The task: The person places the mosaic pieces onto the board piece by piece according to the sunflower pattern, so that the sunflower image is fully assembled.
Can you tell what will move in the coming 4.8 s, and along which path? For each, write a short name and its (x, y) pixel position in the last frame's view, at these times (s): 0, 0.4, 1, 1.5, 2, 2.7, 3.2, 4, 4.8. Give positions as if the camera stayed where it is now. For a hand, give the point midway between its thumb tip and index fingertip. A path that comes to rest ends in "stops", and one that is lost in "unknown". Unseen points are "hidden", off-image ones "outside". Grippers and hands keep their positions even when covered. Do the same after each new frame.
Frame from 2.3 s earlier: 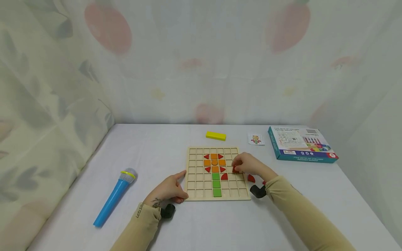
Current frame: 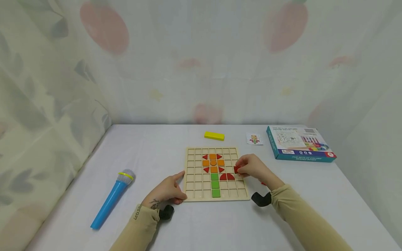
red quarter-circle mosaic piece: (237, 169) (225, 183) stops
red quarter-circle mosaic piece: (264, 173) (264, 173) (264, 173) (264, 173) (264, 173) (236, 163) (216, 156) (206, 176) (205, 177)
right hand: (233, 170) (222, 181) (219, 184) (220, 184) (253, 162) (250, 169) (212, 156) (201, 176) (201, 178)

